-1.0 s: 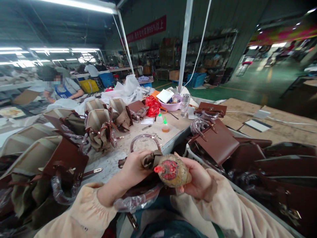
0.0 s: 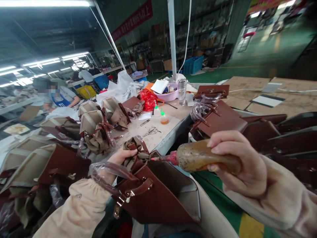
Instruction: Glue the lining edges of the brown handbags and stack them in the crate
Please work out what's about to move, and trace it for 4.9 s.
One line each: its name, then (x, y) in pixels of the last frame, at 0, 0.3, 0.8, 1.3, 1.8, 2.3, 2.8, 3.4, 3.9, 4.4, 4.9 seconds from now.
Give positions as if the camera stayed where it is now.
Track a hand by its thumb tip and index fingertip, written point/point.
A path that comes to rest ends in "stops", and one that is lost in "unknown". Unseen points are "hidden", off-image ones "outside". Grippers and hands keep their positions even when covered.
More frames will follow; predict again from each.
brown leather handbag: (151, 188) (151, 193) (153, 198) (153, 199) (154, 199) (153, 196) stops
glue bottle with red nozzle: (203, 157) (198, 160) (197, 164) (197, 165) (198, 163) (200, 163) (197, 164) (198, 167) (199, 169) (197, 169) (202, 176)
left hand: (139, 151)/(141, 147) (138, 155)/(139, 151) (139, 158)/(142, 155) (139, 160)/(142, 157) (140, 161)/(142, 160) (142, 160)/(143, 159) (144, 161)/(145, 164) unknown
right hand: (210, 166)/(213, 154) (205, 167)/(206, 159) (204, 172)/(206, 165) (204, 173)/(207, 168) (204, 167)/(208, 161) (205, 168)/(209, 162) (201, 168)/(204, 162) (203, 169)/(206, 164) (202, 174)/(205, 168) (201, 173)/(204, 167) (207, 182)/(210, 177)

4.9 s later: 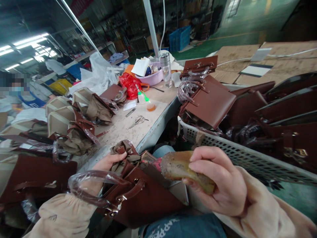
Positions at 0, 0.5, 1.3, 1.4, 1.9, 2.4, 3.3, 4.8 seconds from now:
brown leather handbag: (141, 190) (140, 190) (139, 189) (139, 189) (135, 185) (135, 184) (137, 182) (137, 181)
glue bottle with red nozzle: (182, 169) (178, 159) (179, 153) (181, 152) (190, 156) (189, 150) (194, 153) (196, 151)
right hand: (189, 175)/(190, 170) (183, 166)/(185, 160) (182, 157)/(185, 150) (183, 154)/(186, 148) (193, 153)/(196, 149) (192, 147)/(194, 143) (197, 150)/(199, 147) (199, 148)/(202, 146)

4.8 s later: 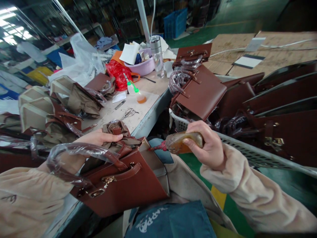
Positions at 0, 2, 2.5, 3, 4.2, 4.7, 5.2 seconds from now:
brown leather handbag: (121, 175) (122, 174) (122, 174) (122, 172) hidden hidden (126, 156)
glue bottle with red nozzle: (180, 143) (188, 153) (188, 153) (192, 159) (188, 157) (190, 163) (191, 148)
left hand: (126, 137)/(128, 133) (127, 136)/(122, 138) (129, 136)/(126, 137) (129, 134)/(130, 131) unknown
right hand: (184, 139)/(186, 137) (191, 151)/(193, 149) (192, 151)/(194, 148) (196, 157)/(196, 154) (190, 155)/(192, 152) (193, 160)/(194, 157) (196, 146)/(198, 143)

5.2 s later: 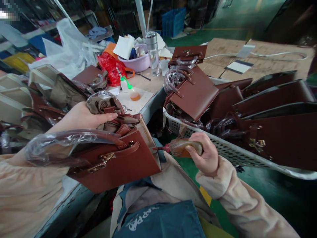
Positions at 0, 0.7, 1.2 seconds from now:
glue bottle with red nozzle: (182, 148) (180, 141) (182, 142)
right hand: (187, 146)/(189, 143) (184, 137)/(186, 136) (186, 138)/(188, 137)

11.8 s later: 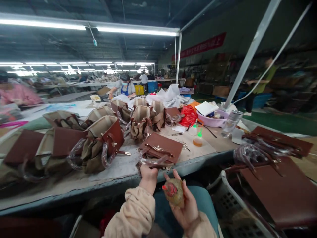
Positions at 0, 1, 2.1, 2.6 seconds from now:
brown leather handbag: (159, 152) (165, 157) hidden (167, 154)
glue bottle with red nozzle: (174, 192) (186, 184) (178, 186) (175, 188)
left hand: (150, 155)/(153, 154) (158, 169)/(157, 167) unknown

